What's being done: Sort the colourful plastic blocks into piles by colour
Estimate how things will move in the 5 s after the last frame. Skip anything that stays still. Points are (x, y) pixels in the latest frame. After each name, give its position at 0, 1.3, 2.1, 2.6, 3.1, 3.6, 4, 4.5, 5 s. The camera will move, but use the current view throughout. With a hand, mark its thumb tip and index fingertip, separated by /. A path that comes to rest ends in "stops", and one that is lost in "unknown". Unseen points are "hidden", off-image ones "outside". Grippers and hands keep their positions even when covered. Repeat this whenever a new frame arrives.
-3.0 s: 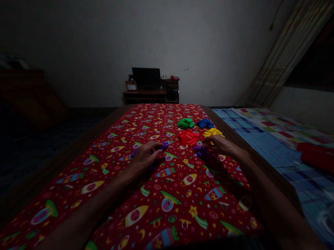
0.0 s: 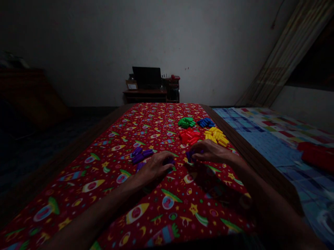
purple plastic block: (147, 153) (149, 152) (174, 159) hidden hidden hidden hidden hidden hidden
purple plastic block: (137, 151) (137, 151) (137, 151) (139, 150) (161, 147) (194, 148) (197, 148) hidden hidden
purple plastic block: (138, 159) (138, 159) (138, 159) (138, 159) (141, 157) (143, 155) (145, 153) (167, 156) (190, 159)
left hand: (173, 165)/(176, 159) (151, 152)/(151, 147) (176, 164)/(175, 154) (143, 151)/(142, 149) (163, 150)/(161, 143) (159, 158)/(159, 150) (148, 155)/(149, 151) (178, 162)/(178, 151) (149, 168)/(148, 164)
right hand: (194, 157)/(191, 156) (213, 155)/(212, 157) (181, 163)/(177, 162) (205, 148)/(214, 152) (189, 148)/(185, 147) (190, 151)/(189, 150) (200, 147)/(199, 146) (176, 167)/(171, 163) (197, 156)/(192, 156)

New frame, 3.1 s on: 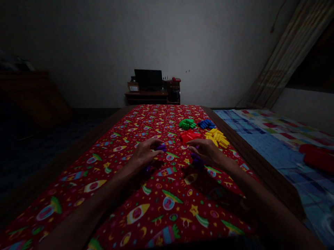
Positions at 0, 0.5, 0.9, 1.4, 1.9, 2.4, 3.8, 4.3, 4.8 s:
purple plastic block: (161, 148) (195, 149) (197, 149) hidden hidden hidden hidden hidden hidden
purple plastic block: (142, 157) (144, 155) (146, 154) (167, 157) (190, 160) hidden hidden hidden hidden
purple plastic block: (148, 169) (148, 169) (148, 169) (148, 169) (146, 167) (166, 165) hidden hidden hidden
left hand: (164, 151)/(162, 144) (160, 159)/(160, 151) (149, 156)/(150, 152) (179, 163)/(179, 152) (149, 169)/(149, 165) (170, 155)/(169, 155) (167, 156)/(169, 157) (180, 165)/(180, 150) (198, 168)/(198, 151)
right hand: (189, 148)/(185, 148) (190, 152)/(189, 151) (201, 148)/(200, 147) (177, 168)/(171, 164) (197, 157)/(193, 157) (175, 169)/(170, 157) (214, 163)/(210, 162) (203, 173)/(203, 150) (201, 169)/(202, 148)

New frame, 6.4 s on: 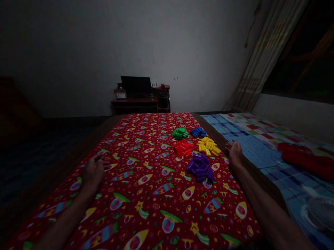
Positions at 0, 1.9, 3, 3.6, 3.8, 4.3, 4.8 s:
pile of purple blocks: (200, 167) (200, 167) (196, 159) (167, 143) (151, 143) (138, 136) (138, 136)
pile of red blocks: (183, 149) (183, 149) (183, 149) (164, 141) (156, 140) (137, 138) (141, 140)
pile of yellow blocks: (209, 147) (209, 147) (195, 145) (194, 143) (193, 142) (169, 148) (154, 141)
pile of blue blocks: (198, 133) (193, 129) (175, 128) stops
right hand: (236, 141)/(231, 141) (199, 120)/(193, 125) (201, 135)/(201, 140) (201, 135)/(201, 140) (198, 135)/(197, 140) (169, 135)/(165, 141) (194, 138)/(192, 137)

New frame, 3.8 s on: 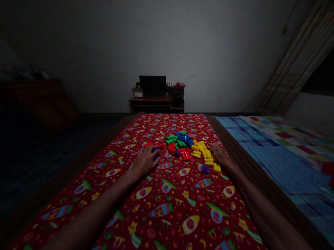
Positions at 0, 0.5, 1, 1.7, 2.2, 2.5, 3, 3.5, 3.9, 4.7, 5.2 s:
pile of purple blocks: (154, 153) (134, 152) (134, 152) (134, 152) (134, 152) (134, 152) (134, 152) (134, 152) (134, 152) (109, 156) (111, 162)
pile of red blocks: (162, 147) (142, 145) (144, 148) (137, 152) (137, 152) (137, 152) (137, 152) (137, 152) (137, 152) (132, 146) (129, 144)
pile of yellow blocks: (204, 153) (175, 159) (159, 148) (143, 150) (143, 150) (143, 150) (143, 161) (134, 151) (134, 151) (136, 169) (140, 166)
pile of blue blocks: (185, 140) (185, 140) (185, 140) (185, 140) (173, 135) (167, 133) (157, 138) (143, 144) (143, 144) (144, 147) (146, 155)
pile of green blocks: (175, 141) (175, 141) (175, 141) (175, 141) (175, 141) (159, 138) (145, 138) (142, 141) (142, 141) (144, 141) (139, 145)
left hand: (159, 157)/(160, 152) (171, 155)/(174, 146) (173, 160)/(174, 158) (211, 173)/(211, 165) (191, 139)/(193, 136) (179, 137)/(178, 135) (154, 144)/(152, 142) (186, 145)/(187, 142) (172, 135)/(174, 134) (143, 156)/(144, 156) (135, 161)/(137, 154)
right hand: (211, 146)/(209, 150) (176, 144)/(172, 149) (206, 146)/(203, 144) stops

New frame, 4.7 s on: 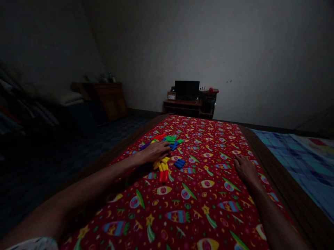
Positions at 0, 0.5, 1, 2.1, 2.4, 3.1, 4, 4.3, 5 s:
pile of purple blocks: (145, 147) (143, 152) (142, 156) (146, 167) hidden hidden hidden hidden hidden
pile of red blocks: (161, 142) (159, 140) (156, 143) (160, 148) (167, 147) (177, 142) (175, 147) (174, 148) (171, 146)
pile of yellow blocks: (162, 164) (164, 162) (171, 158) (169, 163) (170, 161) (171, 167) (171, 167) (170, 170) (162, 162)
pile of blue blocks: (174, 147) (177, 155) (177, 155) (177, 155) (177, 155) (177, 155) (177, 155) (177, 155) (185, 153)
pile of green blocks: (172, 140) (169, 143) (169, 143) (169, 143) (173, 144) (175, 146) (175, 149) (175, 151) (173, 145)
left hand: (168, 154)/(169, 154) (160, 156)/(163, 150) (168, 175)/(172, 163) (152, 165)/(154, 155) (159, 157)/(161, 143) (173, 147)/(173, 148) unknown

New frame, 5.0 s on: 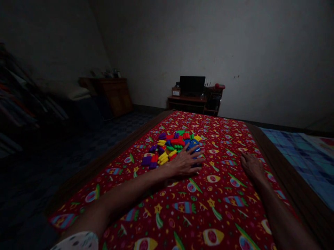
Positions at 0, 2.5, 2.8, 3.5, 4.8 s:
pile of yellow blocks: (167, 157) (172, 155) (174, 161) (183, 172) (198, 174)
pile of blue blocks: (193, 147) (185, 144) (185, 144) (211, 156) hidden
right hand: (241, 157)/(239, 153) (250, 166)/(253, 161) stops

